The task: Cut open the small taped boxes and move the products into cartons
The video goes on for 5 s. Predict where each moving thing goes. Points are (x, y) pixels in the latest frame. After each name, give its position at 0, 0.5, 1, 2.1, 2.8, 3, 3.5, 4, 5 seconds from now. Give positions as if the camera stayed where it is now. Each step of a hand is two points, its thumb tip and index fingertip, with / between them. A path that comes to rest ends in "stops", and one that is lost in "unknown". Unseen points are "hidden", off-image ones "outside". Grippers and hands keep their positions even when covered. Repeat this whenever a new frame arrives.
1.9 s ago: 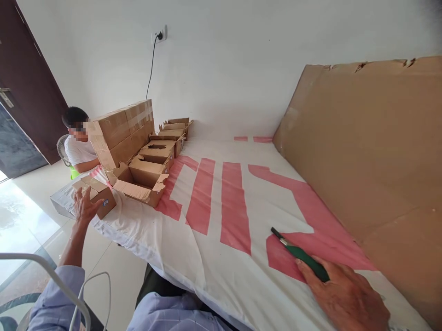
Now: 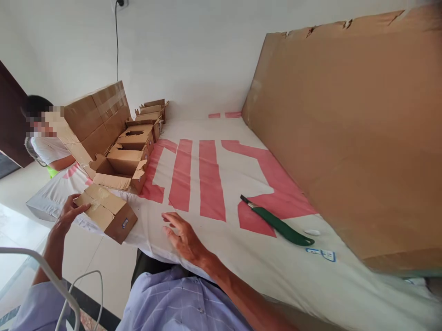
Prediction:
small taped cardboard box: (107, 212) (117, 217) (116, 215) (116, 215) (116, 214) (116, 214) (116, 214) (134, 213) (179, 210)
left hand: (91, 203)/(83, 196) (97, 193)/(98, 190) (94, 193)/(98, 192) (94, 194)/(97, 192) (94, 194)/(97, 192) (93, 194)/(97, 192) (93, 195)/(98, 193) (111, 204)/(108, 198) (154, 234)/(151, 218)
right hand: (164, 226)/(157, 215) (137, 216)/(131, 199) (122, 225)/(125, 197) (129, 226)/(121, 217) (121, 221)/(124, 223) (122, 219)/(124, 222) (123, 218)/(127, 221) (156, 217)/(156, 213) (221, 211)/(208, 208)

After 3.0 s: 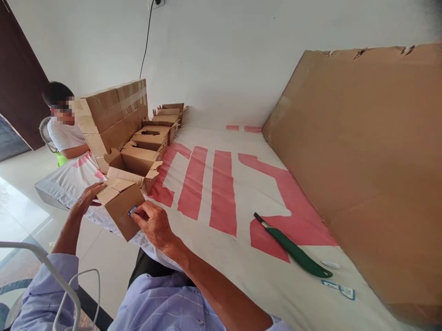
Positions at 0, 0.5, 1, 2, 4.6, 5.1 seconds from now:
small taped cardboard box: (122, 208) (122, 208) (142, 209) (191, 215) hidden hidden
left hand: (104, 184)/(107, 183) (104, 185)/(107, 184) (122, 196)/(118, 190) (166, 234)/(166, 218) (84, 152)/(82, 154) unknown
right hand: (132, 214)/(134, 217) (133, 212)/(136, 216) (168, 217)/(166, 214) (237, 223)/(221, 217) unknown

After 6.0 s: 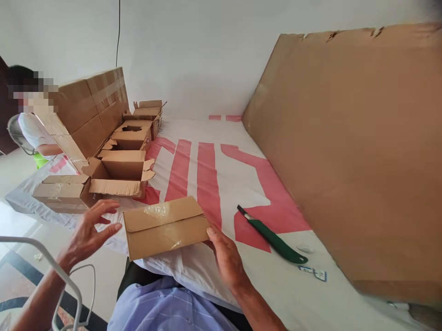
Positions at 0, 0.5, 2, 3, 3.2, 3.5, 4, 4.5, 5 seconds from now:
small taped cardboard box: (166, 227) (167, 221) (168, 222) (158, 222) (162, 224) (181, 249) (178, 233) (169, 221) (170, 223)
left hand: (120, 224)/(121, 210) (133, 216)/(130, 210) (133, 217)/(133, 209) (142, 245)/(141, 232) (154, 258)/(152, 220) (158, 266)/(158, 264) (135, 224)/(143, 216) (133, 222)/(134, 216) (135, 224)/(136, 213)
right hand: (207, 226)/(191, 216) (209, 226)/(195, 214) (204, 230)/(198, 209) (181, 196)/(186, 180) (180, 233)/(181, 204) (200, 219)/(190, 215) (216, 214)/(201, 211) (192, 187)/(182, 190) (201, 191)/(191, 193)

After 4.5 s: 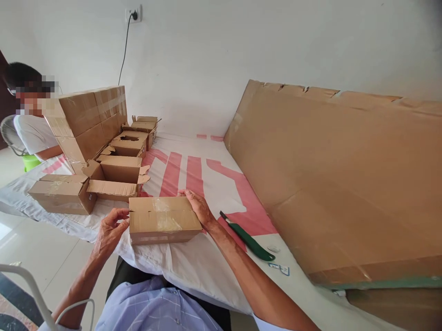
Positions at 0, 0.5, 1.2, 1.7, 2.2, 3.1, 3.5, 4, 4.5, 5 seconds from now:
small taped cardboard box: (163, 219) (163, 222) (166, 225) (167, 231) (167, 232) (172, 224) (172, 223) (170, 222) stops
green utility knife: (247, 239) (247, 239) (239, 216) (187, 222) (183, 223) (215, 216) (257, 214) (250, 236) (291, 251) (291, 251)
left hand: (131, 217)/(131, 214) (132, 220)/(133, 211) (140, 224)/(143, 212) (139, 233)/(145, 217) (139, 234)/(145, 218) (140, 229)/(148, 215) (144, 225)/(148, 212) (148, 228)/(148, 206) (149, 228)/(140, 194) (154, 220)/(145, 193)
right hand: (184, 190)/(175, 194) (191, 193)/(182, 196) (236, 216)/(230, 217) (188, 223)/(180, 228) (187, 222)/(178, 227) (216, 216)/(211, 223) (251, 213)/(238, 213) (247, 235)/(246, 229) (215, 233)/(202, 232) (194, 229)/(196, 231)

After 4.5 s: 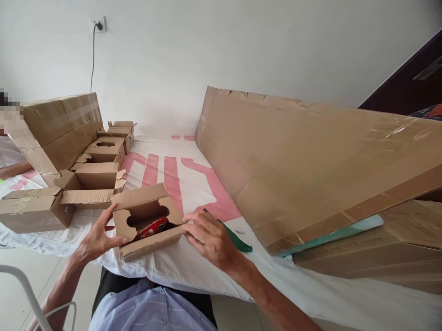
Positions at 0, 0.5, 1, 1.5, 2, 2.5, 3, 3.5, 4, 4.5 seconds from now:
small taped cardboard box: (148, 223) (147, 226) (151, 224) (159, 229) (160, 228) (164, 231) stops
red seasoning packet: (152, 227) (152, 227) (152, 227) (152, 227) (156, 225) (163, 208) (176, 188) (155, 186) (137, 168) (137, 168)
left hand: (127, 235)/(118, 202) (133, 226)/(123, 200) (115, 225)/(124, 214) (144, 257)/(135, 208) (145, 254)/(138, 201) (136, 251)/(139, 197) (138, 222)/(133, 187) (138, 191)/(135, 190) (130, 180)/(128, 176) (138, 183)/(133, 173)
right hand: (188, 229)/(177, 230) (170, 228)/(172, 230) (187, 204)/(180, 196) (176, 225)/(170, 223) (171, 216)/(172, 224) (174, 191)/(174, 198) (171, 172)/(179, 179) (159, 144)/(162, 141) (146, 174)/(141, 171) (144, 172)/(143, 170)

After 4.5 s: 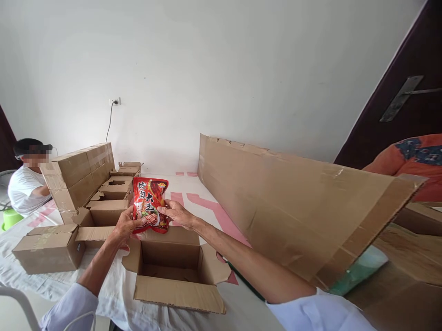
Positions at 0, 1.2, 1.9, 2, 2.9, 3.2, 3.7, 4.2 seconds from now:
open cardboard carton with notched flaps: (102, 222) (102, 222) (102, 222) (102, 222) (102, 222) (108, 221) (113, 212) (121, 200)
red seasoning packet: (150, 205) (150, 198) (153, 201) (153, 201) (179, 186) (182, 187) (182, 186) (177, 183)
left hand: (150, 219)/(145, 209) (147, 211)/(143, 200) (147, 215)/(146, 205) (147, 215)/(146, 205) (102, 247)/(94, 251) (109, 238)/(102, 240) (112, 228)/(106, 228) (117, 209)/(115, 211)
right hand: (155, 208)/(154, 206) (166, 213)/(162, 202) (159, 209)/(156, 205) (159, 209)/(156, 205) (184, 197)/(182, 195) stops

